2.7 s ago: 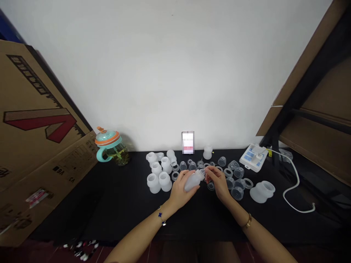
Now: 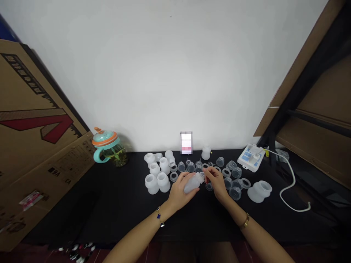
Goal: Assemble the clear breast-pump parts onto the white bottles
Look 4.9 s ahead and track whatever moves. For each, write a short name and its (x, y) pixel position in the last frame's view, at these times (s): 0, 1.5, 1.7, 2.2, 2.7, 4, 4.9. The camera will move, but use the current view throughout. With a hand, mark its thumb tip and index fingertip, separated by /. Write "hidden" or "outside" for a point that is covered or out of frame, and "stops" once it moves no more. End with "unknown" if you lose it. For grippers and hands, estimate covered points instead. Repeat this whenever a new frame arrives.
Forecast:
clear screw-on collar with teat: (202, 177) (202, 178) (202, 177) (202, 178) (203, 178) (205, 184) (204, 182)
left hand: (197, 188)/(195, 174) (197, 188)/(195, 174) (197, 188)/(195, 174) (197, 189)/(196, 175) (197, 189)/(196, 175) (201, 196)/(199, 180) (199, 193)/(199, 179)
right hand: (203, 169)/(206, 176) (203, 169)/(205, 178) (203, 169)/(206, 180) (203, 169)/(208, 180) (202, 169)/(209, 181) (201, 176)/(211, 185) (202, 172)/(211, 184)

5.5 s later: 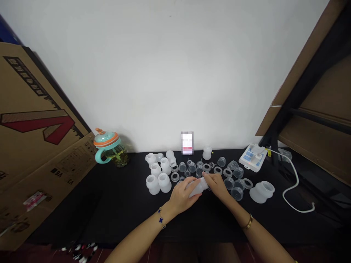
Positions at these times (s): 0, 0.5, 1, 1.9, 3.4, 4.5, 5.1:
frosted white plastic bottle: (197, 188) (197, 188) (195, 191) (196, 189) (203, 182) (199, 175) (198, 174)
clear screw-on collar with teat: (206, 182) (205, 182) (207, 184) (205, 182) (205, 166) (199, 159) (198, 158)
left hand: (199, 192)/(200, 180) (197, 192)/(200, 180) (201, 197)/(199, 180) (200, 194)/(199, 179) (200, 193)/(199, 177) (196, 187)/(196, 175) (195, 186)/(194, 175)
right hand: (203, 172)/(211, 184) (203, 172)/(209, 185) (200, 185)/(206, 187) (199, 182)/(208, 187) (208, 167)/(204, 163) (200, 177)/(202, 161) (201, 178)/(201, 160)

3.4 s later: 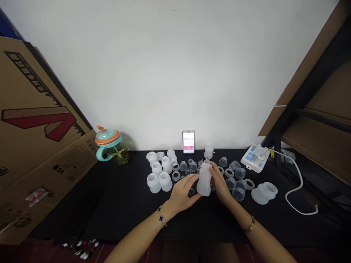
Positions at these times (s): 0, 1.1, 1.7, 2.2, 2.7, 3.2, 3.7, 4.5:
frosted white plastic bottle: (204, 181) (200, 174) (199, 174) (199, 174) (199, 174) (198, 173) (200, 173) (216, 161)
clear screw-on collar with teat: (206, 165) (201, 158) (200, 158) (200, 158) (200, 158) (201, 157) (203, 159) (226, 153)
left hand: (202, 193)/(201, 176) (197, 186)/(197, 175) (196, 186)/(196, 174) (196, 185)/(196, 174) (196, 185)/(196, 174) (192, 182)/(194, 171) (192, 182)/(195, 171) (195, 184)/(197, 174)
right hand: (210, 167)/(206, 163) (202, 177)/(204, 160) (202, 177)/(203, 159) (202, 177)/(203, 159) (202, 177)/(202, 159) (200, 178)/(203, 159) (200, 178)/(204, 159) (216, 163)/(223, 152)

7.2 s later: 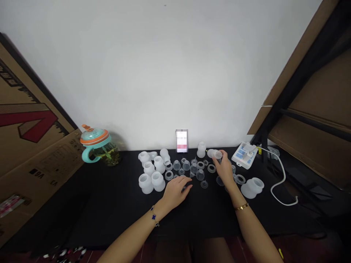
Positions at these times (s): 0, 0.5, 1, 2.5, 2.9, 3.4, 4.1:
right hand: (214, 157)/(219, 150) (217, 155)/(221, 148) (217, 154)/(222, 147) (217, 154)/(221, 145) (216, 154)/(223, 145) (198, 170)/(197, 171) (194, 176)/(190, 176)

